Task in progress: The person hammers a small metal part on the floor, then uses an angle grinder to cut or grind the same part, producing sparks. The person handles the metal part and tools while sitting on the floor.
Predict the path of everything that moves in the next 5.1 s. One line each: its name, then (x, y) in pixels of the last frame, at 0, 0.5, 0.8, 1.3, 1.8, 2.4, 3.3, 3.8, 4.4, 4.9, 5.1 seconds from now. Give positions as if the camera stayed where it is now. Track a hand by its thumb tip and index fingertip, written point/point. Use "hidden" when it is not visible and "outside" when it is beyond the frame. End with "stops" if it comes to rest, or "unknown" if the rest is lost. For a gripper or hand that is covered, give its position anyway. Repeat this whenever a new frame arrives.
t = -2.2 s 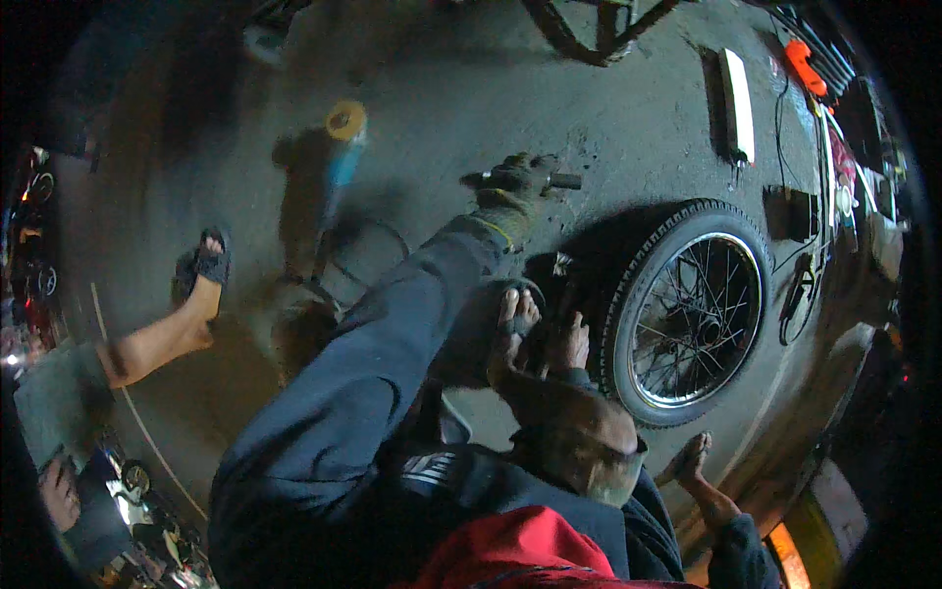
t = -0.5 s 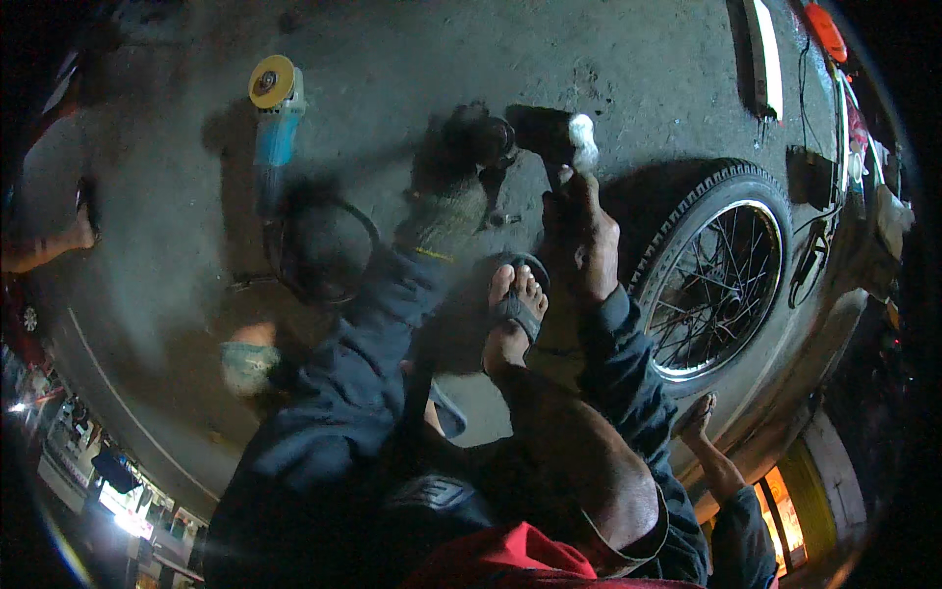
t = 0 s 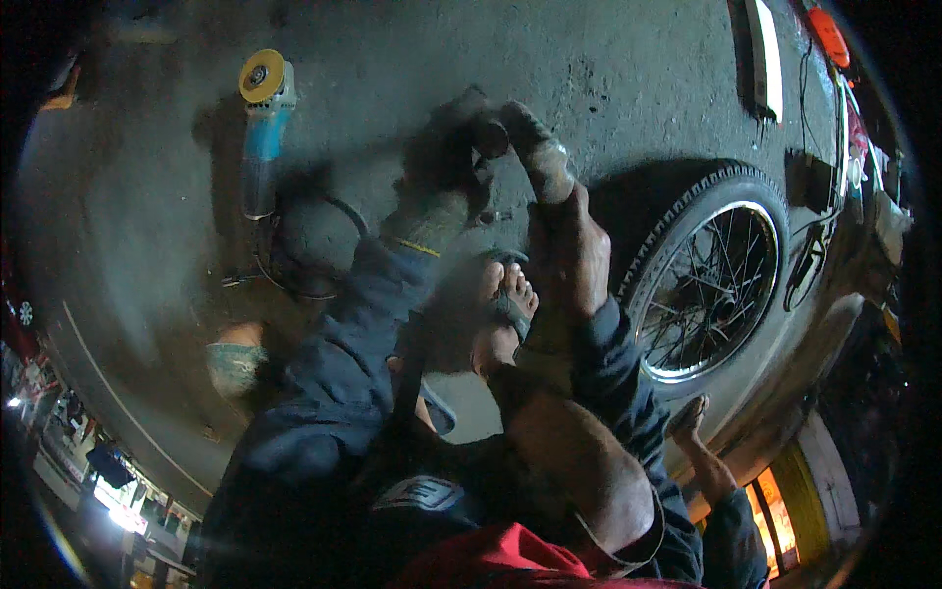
metal-headed hammer: (539, 153) (542, 152) (697, 149) (664, 150) (641, 144) (604, 154) (588, 161) (549, 136) (542, 141) (604, 166) (541, 154)
left hand: (508, 154)/(478, 96) (514, 169)/(494, 101) (509, 152)/(486, 105) (496, 160)/(464, 105) (504, 155)/(479, 107) (494, 147)/(472, 103) (504, 148)/(468, 100) (509, 163)/(484, 113) (496, 167)/(485, 122) (488, 161)/(481, 123) (508, 168)/(500, 134)
right hand: (532, 213)/(550, 178) (543, 206)/(560, 171) (579, 216)/(608, 183) (553, 222)/(568, 190) (550, 207)/(586, 177) (544, 207)/(566, 171) (531, 205)/(551, 181) (555, 202)/(573, 183) (541, 210)/(561, 186) (548, 222)/(574, 202) (543, 223)/(563, 203)

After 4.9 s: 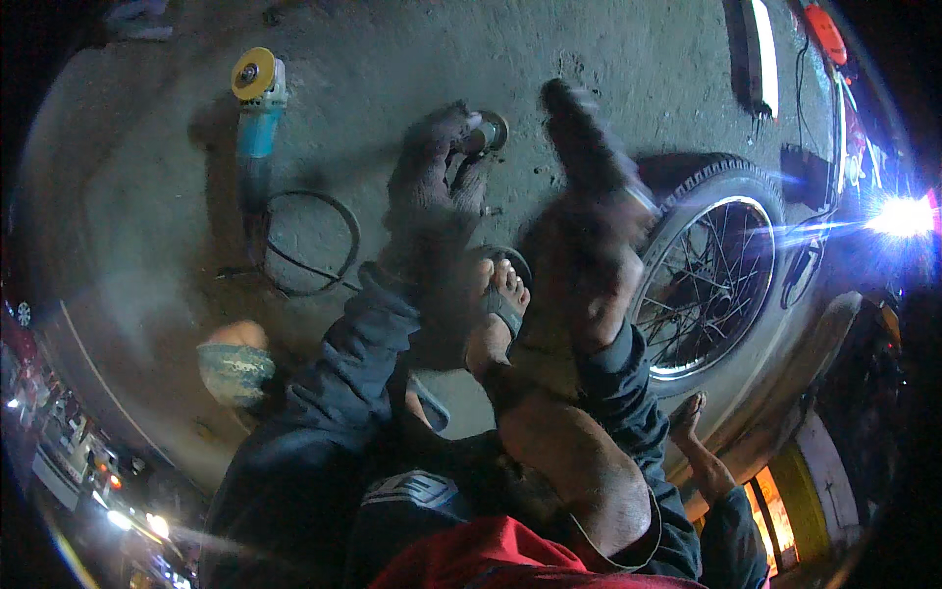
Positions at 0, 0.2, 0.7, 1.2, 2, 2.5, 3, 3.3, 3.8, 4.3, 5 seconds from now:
metal-headed hammer: (596, 159) (532, 149) (591, 156) (540, 156) (552, 174) (654, 214) (539, 199) (612, 243) (544, 215) (548, 179) (553, 173)
metal shaft with ring collar: (480, 135) (487, 138) (493, 142) (486, 150) (487, 159) (509, 173) (495, 188) (502, 189) (501, 205) (490, 152) (501, 154)
left hand: (478, 156)/(470, 117) (499, 163)/(490, 128) (491, 166)/(489, 130) (487, 158)/(482, 123) (496, 171)/(490, 131) (501, 190)/(505, 153) (497, 195)/(493, 156) (501, 210)/(509, 170) (504, 234)/(502, 191) (478, 174)/(487, 141) (496, 174)/(503, 137)
right hand: (540, 218)/(566, 196) (535, 219)/(555, 198) (541, 219)/(569, 202) (539, 219)/(561, 203) (543, 240)/(561, 228) (547, 253)/(581, 237) (539, 263)/(561, 233) (543, 278)/(570, 252) (534, 282)/(560, 257) (530, 252)/(557, 227) (538, 236)/(565, 217)

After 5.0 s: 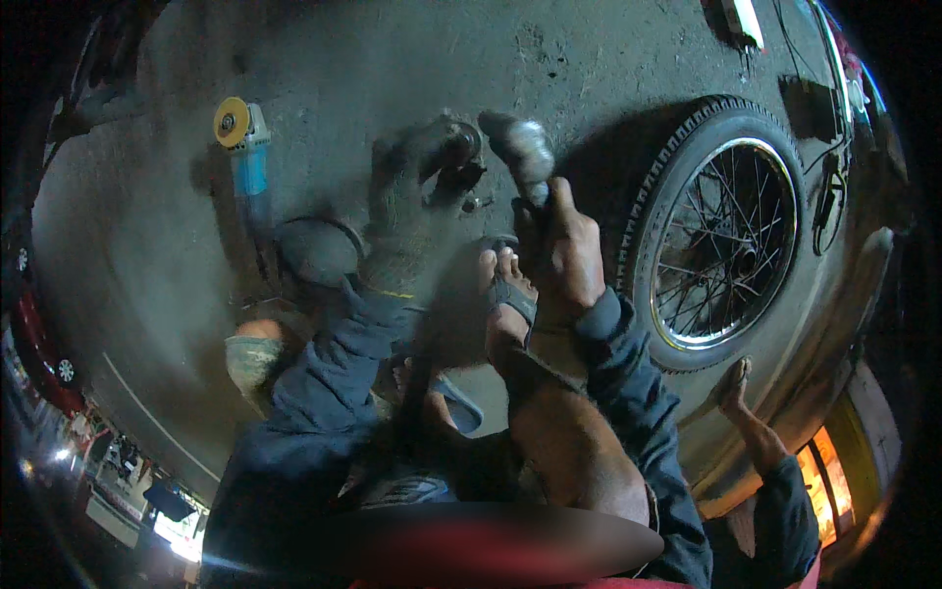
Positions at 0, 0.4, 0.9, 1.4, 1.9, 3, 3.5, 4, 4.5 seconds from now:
metal-headed hammer: (520, 150) (494, 158) (532, 160) (614, 258) (505, 214) (506, 215) (485, 222) (553, 203) (594, 260)
metal shaft with ring collar: (458, 144) (442, 155) (455, 175) (443, 194) (451, 206) (443, 205) (430, 205) (440, 202) (447, 213)
left hand: (459, 164)/(454, 128) (433, 183)/(423, 138) (456, 203)/(454, 162) (455, 218)/(431, 177) (454, 221)/(440, 179) (452, 220)/(444, 185) (437, 226)/(425, 197) (453, 236)/(438, 200) (454, 232)/(438, 198)
right hand: (518, 216)/(540, 192) (504, 226)/(520, 198) (522, 239)/(540, 208) (516, 261)/(553, 232) (520, 278)/(533, 243) (504, 264)/(525, 235) (505, 279)/(519, 251) (515, 274)/(535, 243) (531, 268)/(546, 236)

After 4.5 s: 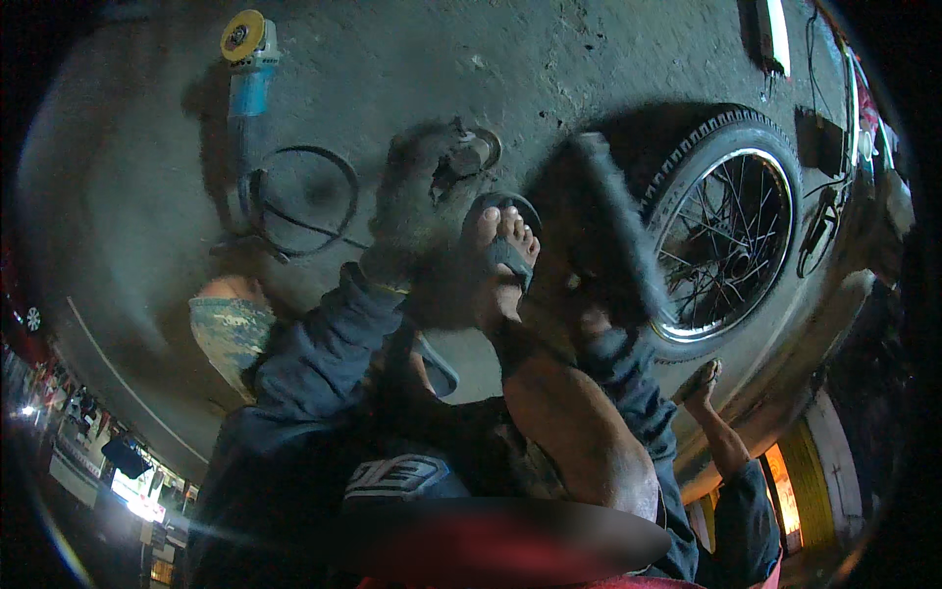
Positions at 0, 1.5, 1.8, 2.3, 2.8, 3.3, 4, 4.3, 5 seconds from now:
metal-headed hammer: (615, 228) (527, 165) (602, 213) (519, 182) (606, 172) (609, 227) (577, 178) (545, 158) (555, 181)
metal shaft with ring collar: (468, 156) (470, 148) (461, 139) (451, 156) (469, 165) (478, 179) (466, 131) (462, 132) (479, 154)
left hand: (471, 177)/(463, 138) (468, 161)/(471, 116) (472, 166)/(461, 121) (459, 167)/(447, 131) (469, 191)/(467, 143) (484, 207)/(482, 163) (459, 162)/(448, 122) (442, 148)/(451, 119) (476, 172)/(474, 135)
right hand: (548, 227)/(570, 196) (524, 224)/(551, 198) (534, 231)/(556, 207) (523, 241)/(543, 217) (542, 243)/(560, 221) (539, 259)/(567, 229) (522, 235)/(557, 201) (520, 225)/(546, 206) (530, 262)/(560, 221)

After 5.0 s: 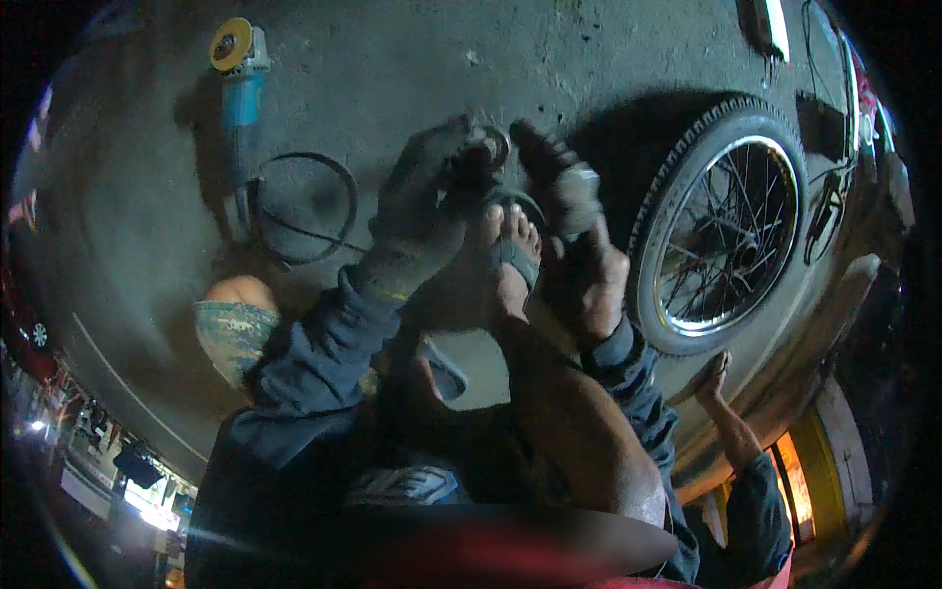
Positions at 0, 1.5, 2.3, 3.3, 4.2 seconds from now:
metal-headed hammer: (558, 177) (576, 164) (635, 210) (587, 193) (602, 239)
metal shaft with ring collar: (478, 153) (490, 132) (496, 148) (498, 171) (481, 179)
left hand: (476, 172)/(472, 134) (491, 172)/(489, 127) (507, 171)/(507, 127) (513, 211)/(502, 169) (490, 218)/(476, 173)
right hand: (536, 261)/(565, 218) (551, 228)/(573, 205) (555, 239)/(580, 215) (542, 265)/(572, 236) (535, 277)/(562, 244)

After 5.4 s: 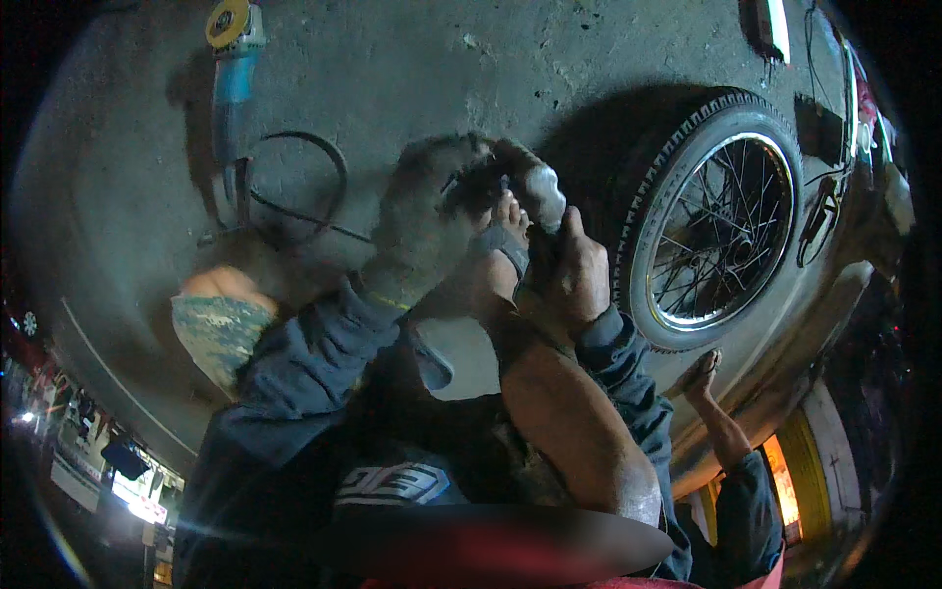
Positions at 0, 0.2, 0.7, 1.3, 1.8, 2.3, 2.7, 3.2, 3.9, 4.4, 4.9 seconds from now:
metal-headed hammer: (531, 183) (613, 213) (522, 156) (593, 177) (518, 161) (562, 169) (570, 176) (615, 235) (649, 235) (629, 120) (542, 168)
metal shaft with ring collar: (474, 174) (462, 159) (470, 135) (458, 131) (461, 137) (469, 139) (474, 144) (481, 146) (474, 162) (480, 87) (468, 100)
left hand: (486, 193)/(471, 142) (476, 185)/(459, 137) (472, 159)/(473, 100) (466, 159)/(455, 116) (414, 131)/(437, 117) (478, 171)/(464, 115) (490, 173)/(472, 120) (492, 179)/(479, 132) (476, 170)/(469, 128) (476, 107)/(484, 62) (464, 114)/(444, 69)
right hand: (535, 252)/(560, 227) (540, 245)/(560, 223) (533, 220)/(552, 192) (527, 219)/(561, 195) (514, 232)/(537, 197) (541, 233)/(559, 214) (540, 240)/(559, 212) (542, 245)/(559, 225) (550, 249)/(559, 227) (577, 188)/(592, 165) (533, 211)/(555, 199)

